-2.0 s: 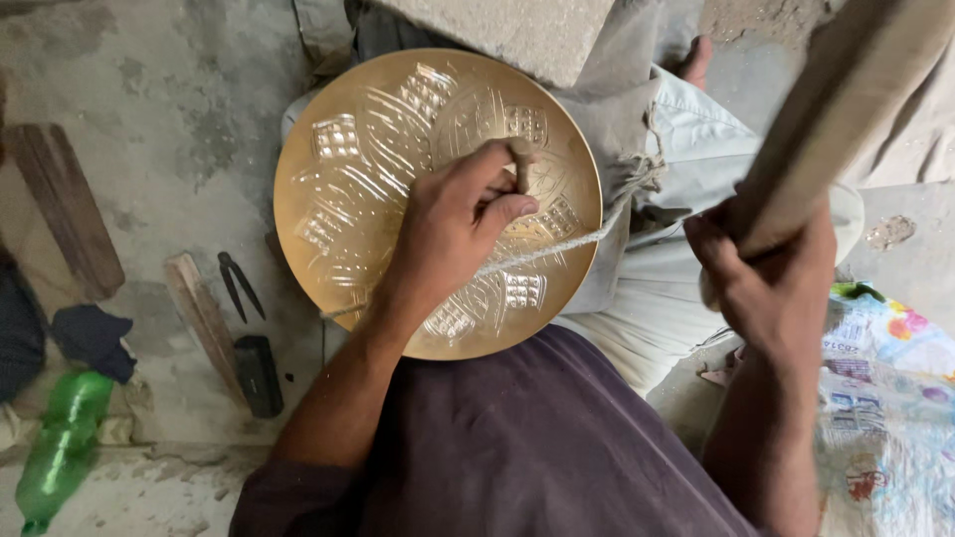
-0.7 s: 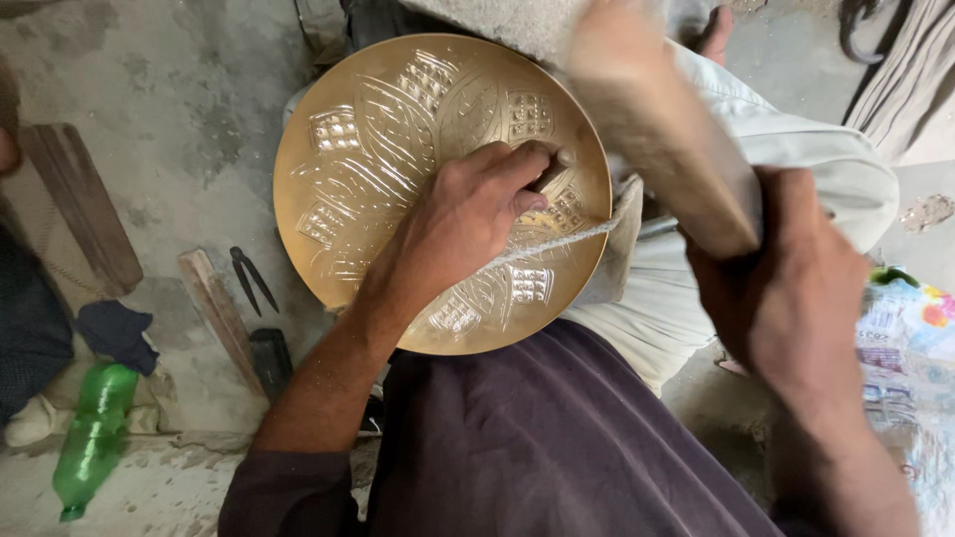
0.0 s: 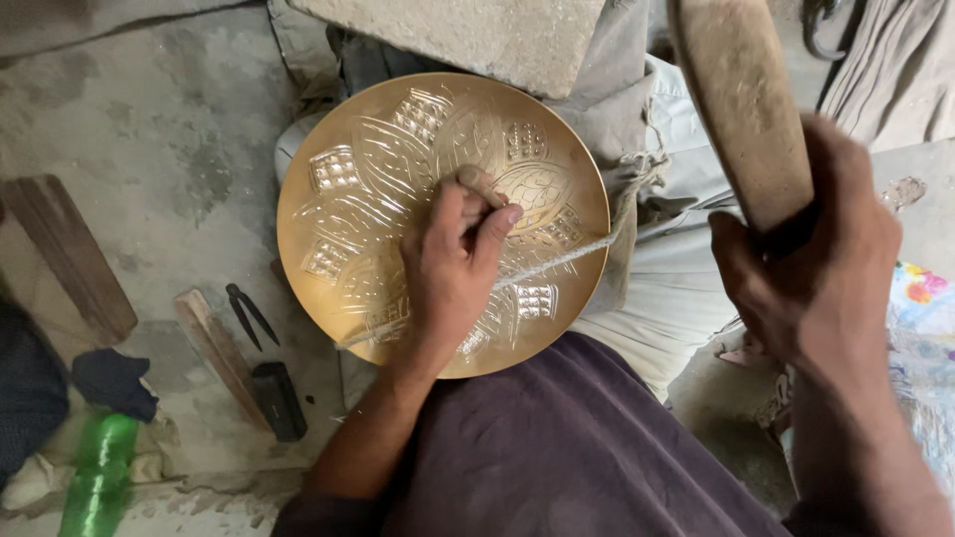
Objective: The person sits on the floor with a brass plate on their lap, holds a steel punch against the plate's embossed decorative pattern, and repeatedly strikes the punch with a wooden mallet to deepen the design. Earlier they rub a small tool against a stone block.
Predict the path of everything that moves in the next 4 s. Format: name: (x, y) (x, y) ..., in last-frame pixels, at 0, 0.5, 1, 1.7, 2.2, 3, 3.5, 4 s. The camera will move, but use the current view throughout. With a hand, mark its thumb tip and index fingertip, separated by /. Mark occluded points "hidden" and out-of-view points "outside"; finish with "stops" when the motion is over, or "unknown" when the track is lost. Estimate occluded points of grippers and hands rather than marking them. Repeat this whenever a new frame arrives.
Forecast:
steel punch: (485, 191) (494, 204) (489, 217) (488, 218) (489, 218) (487, 218) (482, 230) (487, 220)
flat wooden mallet: (758, 149) (738, 101) (734, 90) (742, 95) (761, 90) (757, 107) (731, 141) (742, 181)
left hand: (513, 207)/(492, 186) (521, 211)/(503, 205) (522, 213)/(506, 209) (519, 212)/(502, 207) (519, 212)/(499, 209) (521, 215)/(502, 209) (514, 221)/(496, 211) (516, 223)/(496, 223)
right hand: (722, 213)/(789, 125) (689, 90)/(673, 22) (702, 90)/(659, 38) (703, 76)/(665, 48) (693, 93)/(659, 37) (695, 106)/(675, 67) (707, 137)/(682, 87) (706, 161)/(697, 120)

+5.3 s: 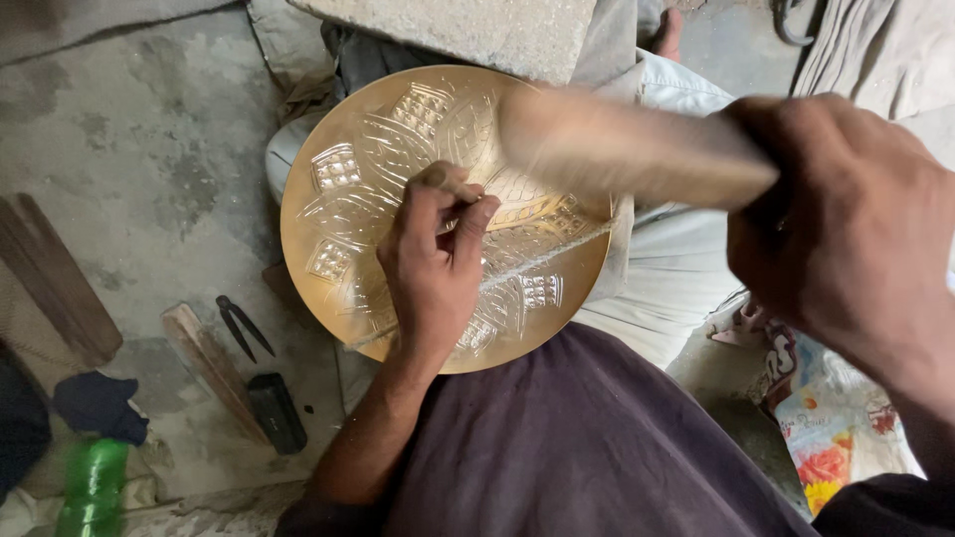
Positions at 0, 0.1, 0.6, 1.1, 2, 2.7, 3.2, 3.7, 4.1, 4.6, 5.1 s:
steel punch: (458, 188) (472, 183) (479, 195) (479, 215) (479, 199) (479, 207) (478, 205) (475, 217) (474, 221) (478, 208) (474, 219)
flat wooden mallet: (694, 157) (703, 121) (614, 123) (695, 93) (668, 18) (705, 61) (724, 66) (717, 98) (725, 130) (695, 153) (705, 174)
left hand: (490, 200)/(472, 180) (498, 204)/(479, 176) (510, 203)/(489, 211) (511, 206)/(492, 201) (506, 212)/(484, 197) (506, 209)/(485, 197) (509, 208)/(486, 206) (501, 213)/(483, 210) (499, 220)/(478, 223) (499, 215)/(481, 210) (503, 217)/(484, 198)
right hand: (753, 179)/(741, 110) (754, 176)/(763, 92) (678, 134)/(641, 64) (683, 90)/(626, 42) (684, 76)/(642, 39) (700, 72)/(639, 31) (657, 64)/(630, 38) (668, 110)/(654, 68) (669, 126)/(659, 83) (699, 146)/(696, 123) (691, 172)/(681, 125)

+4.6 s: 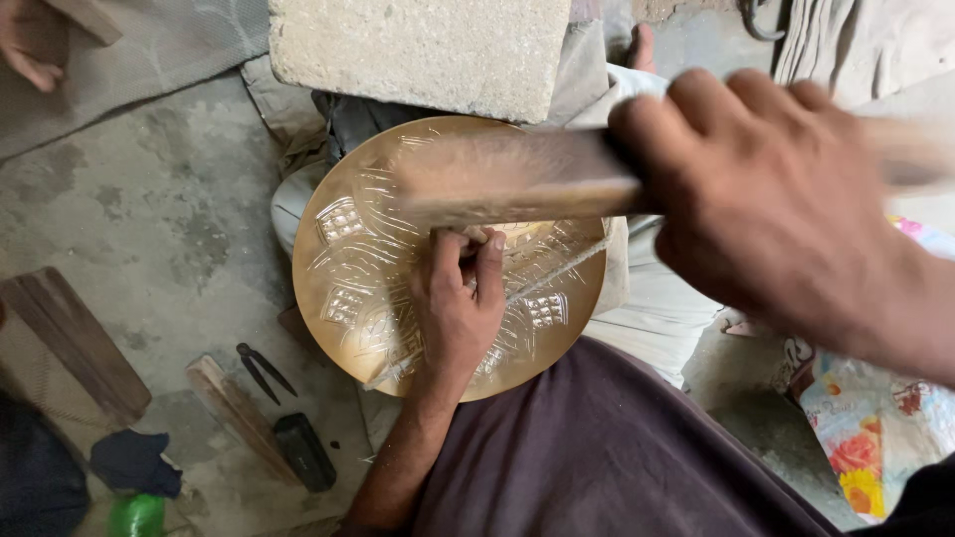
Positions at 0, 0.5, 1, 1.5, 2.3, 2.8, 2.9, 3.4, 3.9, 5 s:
steel punch: (475, 236) (471, 247) (451, 226) (464, 223) stops
flat wooden mallet: (671, 167) (685, 185) (643, 176) (638, 150) (575, 131) (562, 92) (664, 111) (668, 106) (674, 111) (642, 142)
left hand: (495, 241)/(478, 237) (499, 242)/(479, 226) (476, 233)/(463, 221) (489, 228)/(471, 227) (490, 229)/(476, 233) (488, 230)/(474, 232) (489, 230)/(474, 228) (491, 231)/(473, 232) (491, 231)/(475, 232) (492, 235)/(476, 242)
right hand: (675, 160)/(669, 139) (671, 183)/(655, 143) (706, 202)/(681, 118) (640, 154)/(546, 100) (632, 128)/(567, 48) (627, 121)/(558, 82) (626, 117)/(555, 83) (624, 105)/(546, 78) (614, 110)/(549, 79) (640, 149)/(602, 107)

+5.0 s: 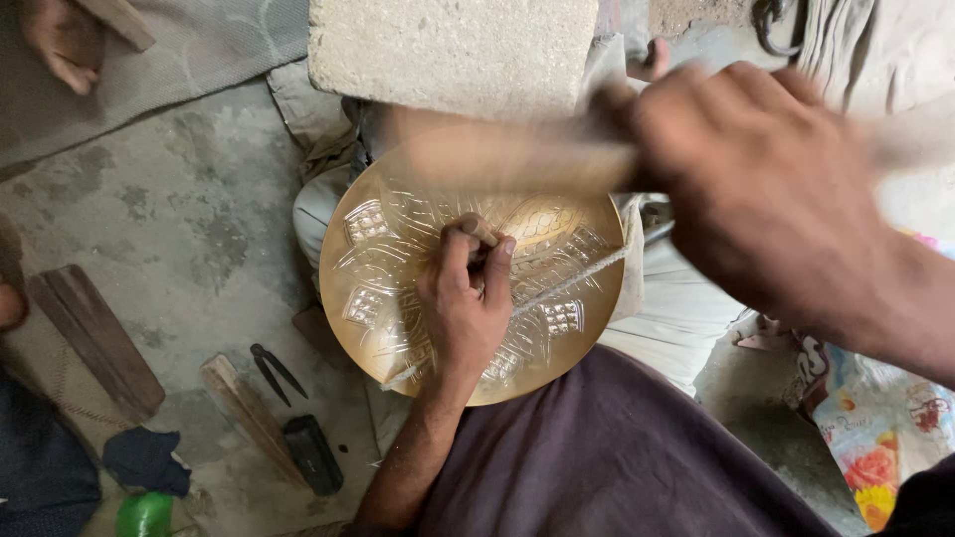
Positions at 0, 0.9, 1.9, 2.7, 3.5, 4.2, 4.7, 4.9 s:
steel punch: (483, 234) (488, 241) (476, 276) (490, 245) (477, 227) (484, 221) (487, 218) (486, 226)
flat wooden mallet: (664, 154) (692, 184) (672, 202) (658, 192) (613, 130) (632, 99) (659, 94) (660, 111)
left hand: (510, 242)/(493, 249) (510, 241)/(496, 237) (504, 249)/(491, 248) (507, 244)/(493, 235) (500, 236)/(483, 238) (507, 230)/(490, 226) stops
right hand: (662, 161)/(625, 119) (683, 187)/(642, 123) (676, 192)/(651, 135) (693, 178)/(669, 148) (642, 115)/(587, 61) (652, 89)/(604, 62) (687, 93)/(615, 58) (684, 87)/(634, 72)

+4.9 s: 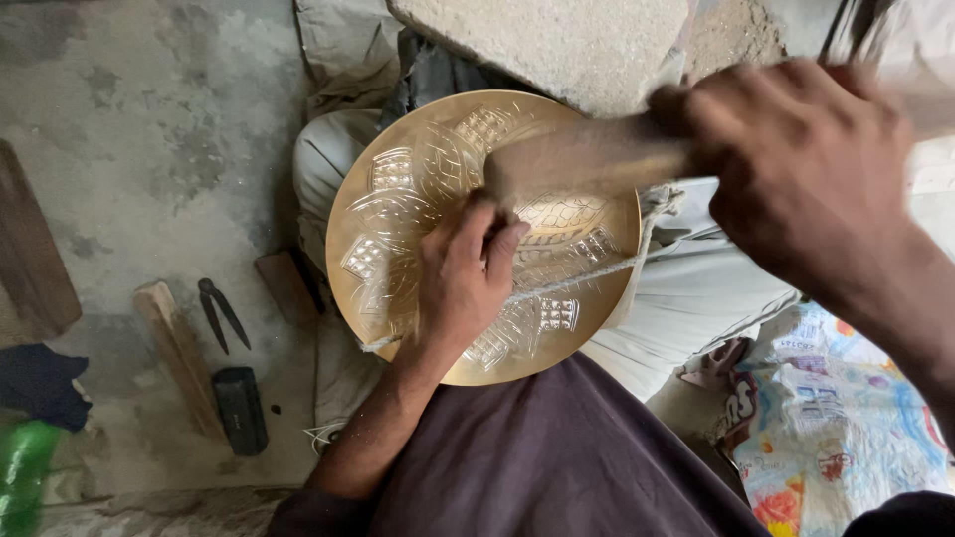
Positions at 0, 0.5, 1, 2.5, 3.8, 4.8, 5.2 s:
steel punch: (503, 210) (505, 205) (509, 209) (326, 294) (507, 197) (519, 192) (522, 192)
flat wooden mallet: (709, 139) (678, 135) (714, 155) (751, 255) (734, 97) (737, 139) (709, 178)
left hand: (526, 219)/(508, 209) (525, 221)/(511, 199) (523, 222)/(512, 192) (356, 296)/(335, 276) (513, 224)/(508, 185) (517, 226)/(512, 191) (521, 219)/(522, 192)
right hand: (737, 122)/(698, 94) (709, 138)/(695, 89) (725, 125)/(692, 95) (708, 273)/(725, 255) (693, 201)/(741, 117) (722, 184)/(754, 126) (743, 188)/(738, 145)

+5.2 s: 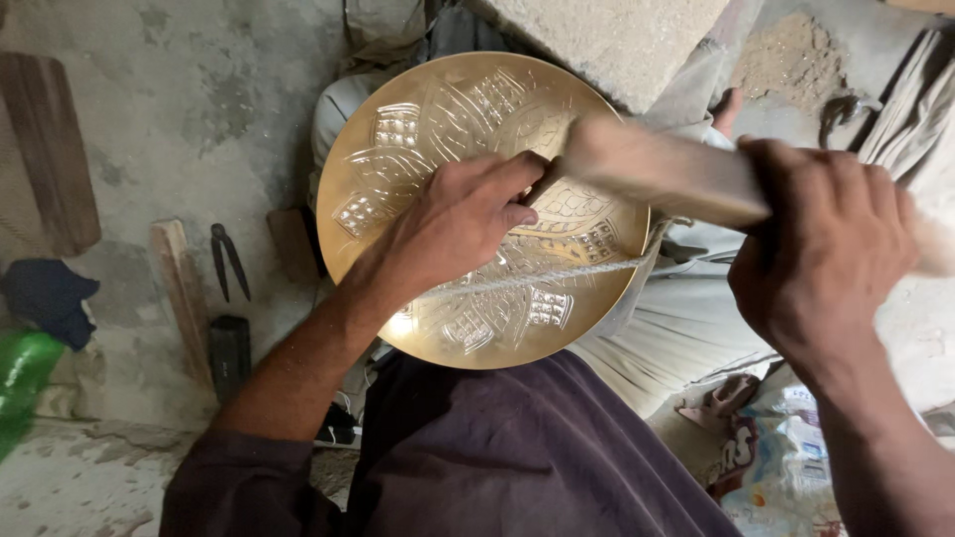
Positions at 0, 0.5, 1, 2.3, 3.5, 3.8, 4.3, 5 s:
steel punch: (542, 182) (549, 187) (556, 192) (564, 207) (523, 187) (522, 191) (526, 192) (534, 187)
flat wooden mallet: (739, 191) (771, 177) (829, 155) (717, 240) (739, 139) (699, 179) (703, 183) (776, 173)
left hand: (536, 210)/(542, 182) (538, 218)/(545, 182) (540, 221)/(552, 185) (543, 227)/(566, 203) (526, 218)/(515, 183) (528, 222)/(516, 195) (529, 218)/(523, 194) (529, 222)/(531, 179)
right hand: (775, 207)/(775, 158) (738, 224)/(778, 164) (765, 245)/(782, 186) (747, 280)/(773, 210) (766, 204)/(742, 141) (785, 212)/(753, 147) (763, 216)/(764, 142) (741, 203)/(740, 132)

